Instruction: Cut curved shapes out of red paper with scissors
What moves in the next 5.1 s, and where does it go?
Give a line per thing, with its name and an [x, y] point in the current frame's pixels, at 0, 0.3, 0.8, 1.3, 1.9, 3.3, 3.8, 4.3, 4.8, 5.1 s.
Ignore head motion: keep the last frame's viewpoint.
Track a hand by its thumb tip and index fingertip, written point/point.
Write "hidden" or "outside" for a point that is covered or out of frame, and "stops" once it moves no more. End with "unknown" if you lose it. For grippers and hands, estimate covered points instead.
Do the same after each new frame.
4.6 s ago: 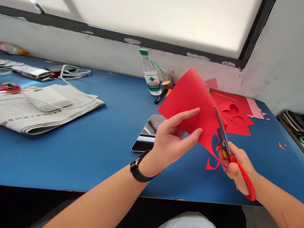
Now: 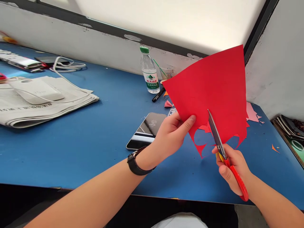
red paper sheet: [211, 94] [203, 94] [195, 97] [189, 98] [195, 96] [196, 96] [200, 97] [202, 97] [208, 96] [210, 98]
scissors with red and yellow handles: [223, 155] [223, 154] [222, 154] [222, 155] [220, 157] [217, 159] [218, 160] [218, 158] stops
left hand: [201, 114]/[202, 117] [197, 114]/[201, 112] [199, 115]/[201, 116] [199, 117]/[199, 115] [201, 120]/[202, 120] stops
right hand: [219, 168]/[210, 158] [218, 165]/[210, 158] [215, 167]/[211, 158] [211, 168]/[213, 162] [207, 168]/[210, 162] [205, 169]/[207, 163] [205, 172]/[212, 168] [205, 169]/[209, 163] stops

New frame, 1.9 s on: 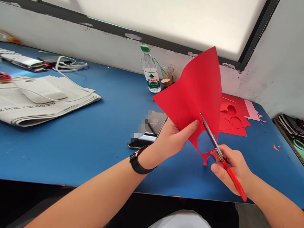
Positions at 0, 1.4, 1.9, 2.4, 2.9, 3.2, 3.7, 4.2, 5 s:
red paper sheet: [196, 95] [197, 95] [201, 95] [203, 96] [209, 95] [211, 96] [202, 97] [189, 95] [186, 100]

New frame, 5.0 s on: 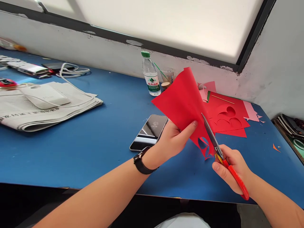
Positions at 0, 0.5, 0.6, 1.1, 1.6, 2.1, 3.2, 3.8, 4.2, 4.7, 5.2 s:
red paper sheet: [185, 103] [184, 104] [183, 105] [185, 105] [185, 107] [187, 105] [186, 104] [188, 107] [191, 108] [193, 109] [196, 110]
left hand: [197, 122]/[199, 124] [194, 116]/[199, 117] [192, 114]/[198, 114] [200, 121]/[202, 118] [204, 124]/[204, 118] [197, 117]/[201, 114] [191, 113]/[197, 114] [196, 112]/[198, 112] [196, 112]/[196, 107] [198, 115]/[198, 111] [201, 118]/[200, 115]
right hand: [209, 165]/[211, 163] [211, 160]/[211, 160] [212, 159]/[213, 161] [213, 161]/[215, 162] [218, 157]/[211, 158] [216, 158]/[213, 159] [215, 158]/[215, 163] [221, 170]/[215, 163] [226, 170]/[214, 163] [223, 170]/[217, 164] [223, 166]/[212, 159]

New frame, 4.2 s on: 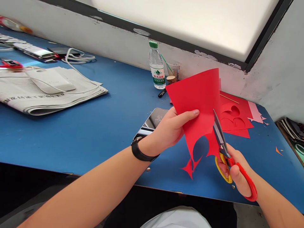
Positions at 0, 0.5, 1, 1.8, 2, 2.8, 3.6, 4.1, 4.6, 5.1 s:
red paper sheet: [199, 103] [201, 105] [203, 106] [203, 107] [204, 107] [211, 107] [210, 114] [211, 115] [210, 115] [211, 113]
left hand: [204, 108]/[204, 103] [206, 112]/[205, 108] [208, 115]/[207, 112] [209, 115]/[209, 111] [209, 115]/[208, 112] [209, 117]/[205, 112] [206, 115]/[205, 112] stops

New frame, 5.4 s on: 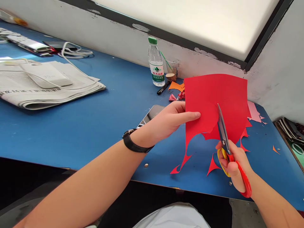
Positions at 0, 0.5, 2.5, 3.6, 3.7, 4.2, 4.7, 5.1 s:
red paper sheet: [216, 107] [219, 105] [220, 104] [209, 104] [210, 105] [214, 104] [224, 103] [225, 103]
scissors with red and yellow handles: [228, 150] [228, 151] [221, 157] [226, 151] stops
left hand: [207, 119]/[205, 115] [210, 124]/[212, 119] [208, 132]/[209, 129] [209, 125]/[209, 123] [209, 125]/[209, 124] [209, 124]/[212, 121] stops
right hand: [232, 165]/[215, 151] [231, 165]/[215, 151] [209, 170]/[212, 163] [226, 160]/[214, 153] [226, 161]/[214, 153] [228, 161]/[215, 153] [229, 163]/[214, 153] [226, 165]/[213, 154]

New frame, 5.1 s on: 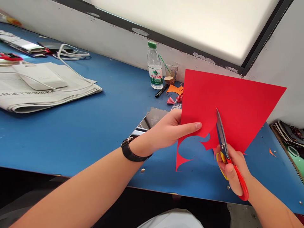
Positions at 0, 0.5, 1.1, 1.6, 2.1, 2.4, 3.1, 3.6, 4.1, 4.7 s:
red paper sheet: [223, 108] [222, 107] [230, 106] [221, 101] [210, 97] [211, 99] [216, 103] [217, 109] [221, 115] [223, 120]
scissors with red and yellow handles: [226, 154] [226, 153] [227, 153] [228, 153] [226, 153] [225, 152] [225, 150] stops
left hand: [207, 126]/[208, 126] [208, 123]/[208, 124] [207, 114]/[202, 119] [202, 113]/[196, 123] [202, 111]/[194, 119] [202, 111]/[193, 119] [203, 114]/[194, 121] [208, 122]/[201, 125] [208, 128]/[203, 134] [205, 134]/[207, 140]
right hand: [225, 169]/[212, 158] [227, 165]/[214, 157] [227, 164]/[214, 156] [228, 163]/[215, 155] [219, 167]/[214, 155] [223, 171]/[212, 156] unknown

